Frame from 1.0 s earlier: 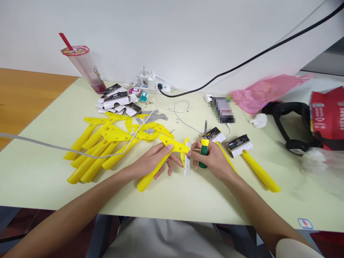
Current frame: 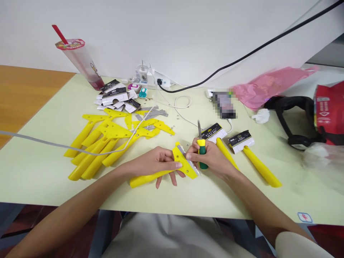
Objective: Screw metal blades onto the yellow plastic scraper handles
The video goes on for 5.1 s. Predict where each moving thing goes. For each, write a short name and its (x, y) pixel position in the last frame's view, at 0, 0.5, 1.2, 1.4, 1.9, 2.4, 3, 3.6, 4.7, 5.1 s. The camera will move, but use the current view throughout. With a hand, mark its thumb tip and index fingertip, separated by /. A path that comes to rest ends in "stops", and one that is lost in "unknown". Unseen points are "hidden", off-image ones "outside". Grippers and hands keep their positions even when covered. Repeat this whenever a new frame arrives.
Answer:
yellow plastic scraper handle: (164, 172) (164, 172) (162, 162) (169, 138) (177, 145) (174, 144) (175, 159) (171, 168) (171, 168) (168, 165)
green and yellow screwdriver: (202, 145) (200, 146) (206, 141) (215, 138) (221, 140) (213, 138) (213, 137) (212, 140) (211, 139) (217, 129)
metal scraper blade: (189, 160) (188, 161) (183, 147) (180, 134) (198, 140) (191, 139) (194, 141) (193, 148) (193, 147) (187, 141)
left hand: (185, 166)/(183, 171) (185, 165)/(183, 163) (182, 147)/(177, 153) (177, 141)/(173, 139) (185, 147)/(189, 130) (179, 147)/(178, 140) (191, 156)/(189, 149) (192, 152)/(183, 156) (193, 153)/(186, 157) (186, 145)/(182, 150)
right hand: (185, 159)/(199, 151) (181, 159)/(198, 153) (188, 143)/(200, 149) (202, 134)/(202, 142) (201, 148)/(210, 143) (191, 144)/(203, 142) (190, 146)/(206, 143) (190, 143)/(206, 146) (191, 142)/(202, 146) (203, 126)/(211, 136)

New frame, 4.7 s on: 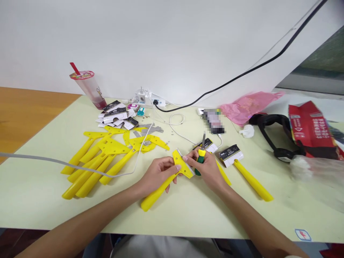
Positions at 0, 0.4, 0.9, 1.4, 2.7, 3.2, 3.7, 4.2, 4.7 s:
green and yellow screwdriver: (202, 154) (205, 145) (187, 128) (182, 130) (184, 137) (185, 138) (185, 138) (189, 134) (185, 123)
metal scraper blade: (186, 162) (180, 156) (179, 159) (178, 156) stops
left hand: (185, 168)/(180, 172) (178, 160)/(176, 165) (178, 161)/(176, 164) (178, 158)/(176, 163) (176, 157)/(174, 160) (176, 156)/(174, 160) (172, 151)/(173, 159) stops
right hand: (183, 157)/(194, 161) (193, 142)/(202, 151) (183, 130)/(187, 127) (178, 131)/(181, 128) (183, 139)/(184, 134) (184, 139)/(185, 134) (185, 140)/(185, 135) (188, 137)/(189, 129) (185, 124)/(185, 120)

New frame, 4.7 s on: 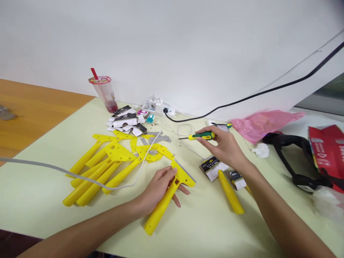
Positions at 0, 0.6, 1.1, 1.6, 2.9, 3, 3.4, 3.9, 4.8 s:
yellow plastic scraper handle: (167, 200) (167, 198) (165, 190) stops
green and yellow screwdriver: (197, 136) (197, 138) (203, 137) (201, 154) (202, 157) stops
metal scraper blade: (185, 171) (185, 170) (179, 161) (176, 158) stops
left hand: (180, 167)/(179, 174) (181, 167)/(180, 174) (174, 161)/(175, 166) (175, 161)/(174, 163) (181, 166)/(176, 163) (181, 166)/(176, 163) (181, 166)/(177, 163) (181, 165)/(177, 164) (182, 169)/(176, 165)
right hand: (198, 138)/(197, 133) (197, 140)/(196, 137) (206, 140)/(205, 134) (205, 157)/(201, 150) (207, 162)/(201, 153) stops

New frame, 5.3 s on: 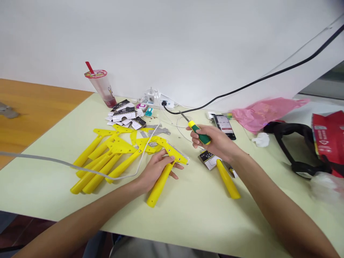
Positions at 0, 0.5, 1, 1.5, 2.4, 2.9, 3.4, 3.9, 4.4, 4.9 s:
yellow plastic scraper handle: (164, 176) (165, 177) (163, 179) (169, 165) (157, 161) (160, 163) (158, 163) (157, 159) (155, 160) (160, 167)
green and yellow screwdriver: (195, 128) (187, 139) (190, 138) (191, 135) (200, 131) (198, 138) (195, 139) (191, 139) (199, 137) (205, 137)
metal scraper blade: (178, 150) (181, 153) (182, 155) (183, 155) (170, 132) (170, 136) (171, 134) (167, 131) (165, 132) (176, 143)
left hand: (178, 156)/(177, 156) (179, 156)/(177, 156) (183, 162)/(175, 152) (178, 166)/(183, 150) (171, 147)/(166, 139) (170, 148)/(162, 143) (169, 149)/(162, 140) (166, 146)/(155, 139) (165, 144)/(156, 139) (173, 154)/(166, 147)
right hand: (194, 131)/(194, 132) (176, 153)/(187, 149) (179, 157)/(188, 149) (179, 154)/(189, 147) (197, 132)/(201, 138) (195, 141)/(197, 139) (191, 141)/(193, 139) (189, 141)/(191, 139) (197, 139)/(198, 136) (202, 141)/(202, 137)

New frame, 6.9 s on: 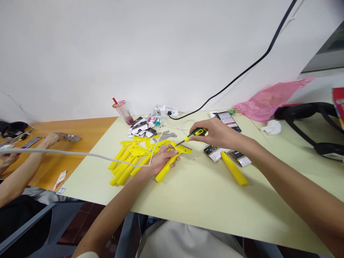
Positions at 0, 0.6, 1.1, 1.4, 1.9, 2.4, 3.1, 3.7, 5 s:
green and yellow screwdriver: (191, 136) (191, 136) (191, 138) (189, 138) (180, 143) (166, 133) (171, 135) (171, 133) (169, 137)
metal scraper blade: (182, 145) (183, 146) (183, 146) (183, 146) hidden hidden (170, 141) (170, 140) hidden
left hand: (179, 152)/(175, 149) (179, 152)/(175, 150) (180, 152)/(175, 149) (180, 153)/(175, 150) (179, 151)/(173, 148) (175, 148)/(171, 147) (171, 146)/(168, 148) (173, 147)/(168, 148) (174, 152)/(169, 149)
right hand: (189, 139)/(191, 136) (189, 139)/(190, 137) (188, 140)/(190, 138) (186, 141)/(188, 139) (182, 145)/(177, 142) (165, 138)/(162, 133) (177, 140)/(164, 135) (173, 137)/(167, 133) (166, 137)/(167, 136)

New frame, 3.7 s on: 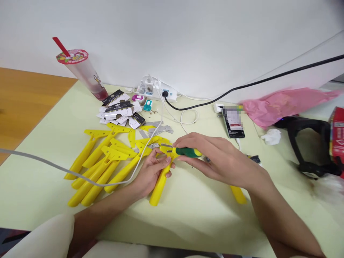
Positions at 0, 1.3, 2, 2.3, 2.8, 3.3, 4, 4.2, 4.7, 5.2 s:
yellow plastic scraper handle: (163, 176) (160, 182) (160, 182) (160, 182) (160, 182) (161, 180) (161, 183) stops
green and yellow screwdriver: (182, 151) (180, 164) (181, 169) (184, 167) (183, 165) (180, 168) (183, 167) (184, 166) (184, 169) (181, 169)
left hand: (174, 161)/(163, 155) (175, 167)/(164, 158) (176, 170)/(165, 159) (175, 169)/(164, 159) (175, 170)/(164, 158) (174, 167)/(163, 158) (176, 171)/(165, 159) stops
right hand: (185, 160)/(174, 151) (175, 163)/(176, 160) (179, 169)/(174, 166) (180, 163)/(181, 163) (177, 162)/(183, 158) (181, 167)/(173, 163) (178, 165)/(181, 164) (185, 166)/(183, 163) (180, 169)/(179, 165) (181, 171)/(178, 166)

